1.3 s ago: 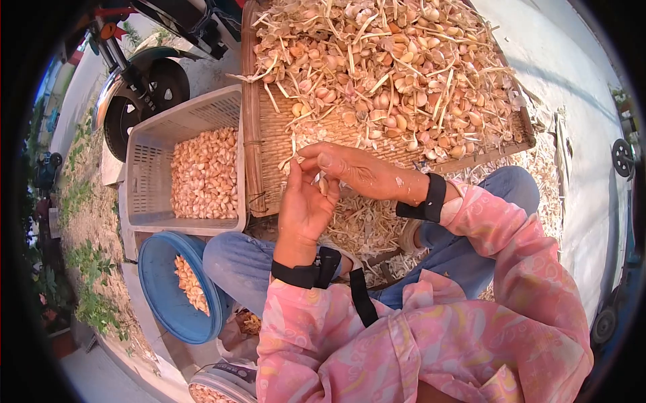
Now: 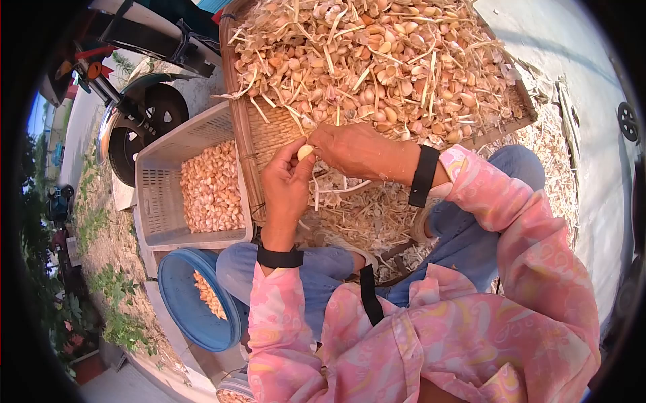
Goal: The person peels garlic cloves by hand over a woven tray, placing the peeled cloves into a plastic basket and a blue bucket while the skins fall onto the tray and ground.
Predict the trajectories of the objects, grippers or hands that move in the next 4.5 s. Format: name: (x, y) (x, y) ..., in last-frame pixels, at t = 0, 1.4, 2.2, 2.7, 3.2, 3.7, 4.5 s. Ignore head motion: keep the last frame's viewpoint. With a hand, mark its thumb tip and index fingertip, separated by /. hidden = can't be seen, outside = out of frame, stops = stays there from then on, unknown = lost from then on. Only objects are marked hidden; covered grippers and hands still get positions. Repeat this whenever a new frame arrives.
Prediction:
cream garlic clove: hidden hidden hidden hidden (294, 137) (315, 144) (305, 155)
left hand: (313, 155)/(307, 141) (318, 124)/(311, 119) (261, 193)/(266, 182) (244, 153)/(242, 144) (301, 139)/(293, 130) (315, 150)/(308, 139) (293, 151)/(302, 142)
right hand: (324, 157)/(323, 142) (341, 144)/(348, 141) (334, 157)/(344, 156) (332, 141)/(318, 129) (334, 140)/(330, 131) (322, 160)/(331, 149) (323, 135)/(321, 143)

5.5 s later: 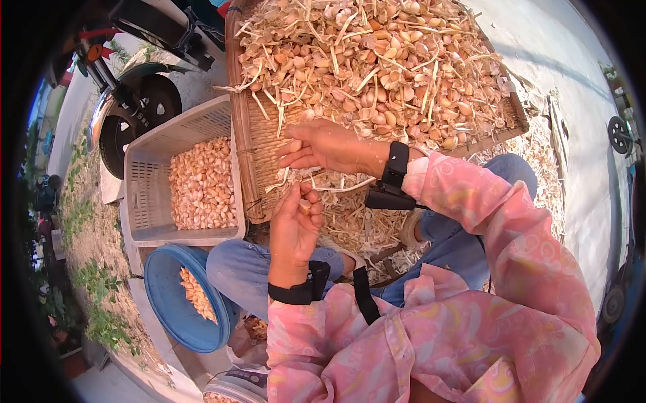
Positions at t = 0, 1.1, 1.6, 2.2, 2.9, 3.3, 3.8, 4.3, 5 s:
slim orange garlic clove: hidden hidden (313, 131) (321, 153) (320, 160) (347, 184) (253, 176) hidden hidden
plump pale garlic clove: hidden hidden hidden hidden hidden (358, 140) (252, 161) hidden hidden
left hand: (287, 187)/(301, 187) (315, 127)/(317, 115) (317, 132)/(314, 129) (321, 154)/(320, 147) (308, 154)/(321, 157) (327, 167)/(347, 167) (237, 152)/(251, 142) (298, 122)/(298, 112) (318, 144)/(320, 111)
right hand: (292, 127)/(285, 136) (345, 115)/(349, 124) (340, 125)/(339, 123) (342, 148)/(343, 150) (336, 128)/(342, 138) (346, 112)/(342, 127) (321, 110)/(314, 102) (341, 124)/(331, 116) (326, 142)/(308, 136)

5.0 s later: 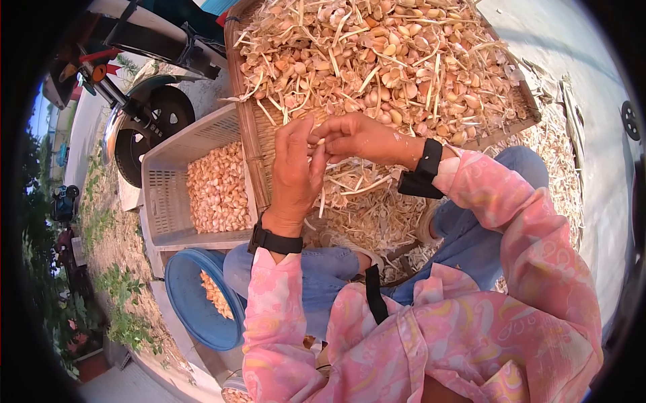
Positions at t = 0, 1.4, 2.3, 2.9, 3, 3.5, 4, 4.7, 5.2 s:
yellowish garlic clove: hidden hidden hidden hidden (333, 136) (331, 164) (336, 160) (323, 175) (325, 184)
left hand: (320, 150)/(316, 118) (318, 149)/(314, 138) (292, 148)/(287, 135) (332, 143)/(322, 131) (336, 143)/(327, 132) (341, 162)/(335, 148) (334, 161)/(332, 151) (333, 175)/(323, 163) (333, 179)/(328, 168)
right hand: (327, 147)/(310, 142) (321, 155)/(320, 144) (349, 135)/(333, 129) (345, 131)/(346, 125) (338, 136)/(341, 128) (332, 155)/(344, 148) (323, 127)/(341, 148) (327, 169)/(329, 168) (326, 175)/(338, 174)

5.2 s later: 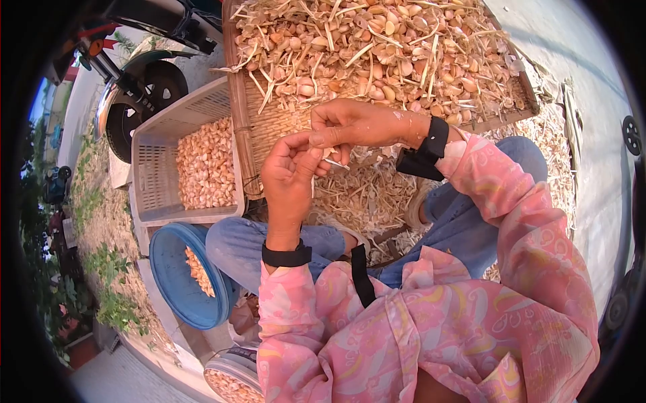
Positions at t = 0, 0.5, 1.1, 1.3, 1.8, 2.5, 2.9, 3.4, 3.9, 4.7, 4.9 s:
slender cream garlic clove: hidden (350, 165) (330, 153) (324, 150) (308, 141) (291, 160) (309, 167) (321, 163) (303, 173) stops
left hand: (318, 146)/(314, 135) (310, 162)/(312, 148) unknown
right hand: (311, 140)/(325, 142) (327, 150)/(334, 158) (325, 137)/(330, 128) (329, 125)/(333, 114) (319, 146)/(315, 132) (307, 154)/(303, 148) (330, 160)/(325, 154) (328, 162)/(332, 156) (309, 145)/(300, 129) (330, 168)/(330, 149) (328, 159)/(336, 150)

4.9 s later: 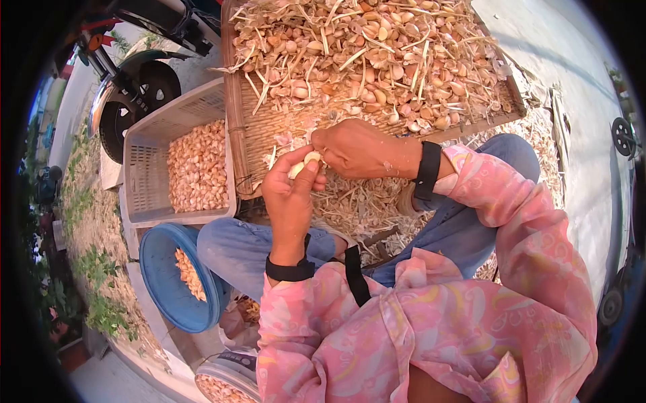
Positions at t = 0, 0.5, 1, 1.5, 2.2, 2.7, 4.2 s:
left hand: (312, 162)/(310, 149) (184, 279)/(176, 276) (333, 88)/(330, 78) (299, 127)/(309, 123) (325, 102)/(327, 95) (291, 127)/(298, 114) (339, 110)/(338, 101)
right hand: (322, 156)/(330, 148) (332, 169)/(337, 163) (344, 140)/(346, 134) (313, 138)/(308, 134) (355, 156)/(362, 154) (360, 121)/(360, 114) (369, 114)/(368, 97)

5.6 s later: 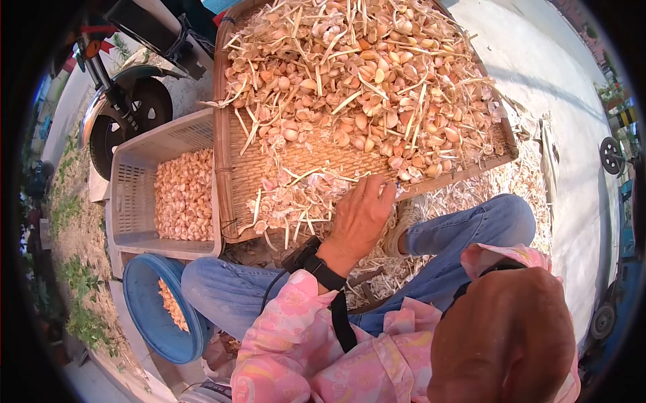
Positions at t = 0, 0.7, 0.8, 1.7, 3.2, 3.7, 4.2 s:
large orange garlic clove: hidden (392, 113) (368, 114) hidden hidden hidden hidden
left hand: (378, 205)/(385, 188) (376, 203)/(382, 192) (364, 197)/(369, 180) outside outside (245, 206)/(263, 195) (163, 258)/(163, 252)
right hand: outside (400, 122)/(386, 96) (375, 122)/(368, 107) (269, 147)/(258, 129) (280, 175)/(269, 157) (265, 209)/(258, 196) (286, 136)/(278, 130)

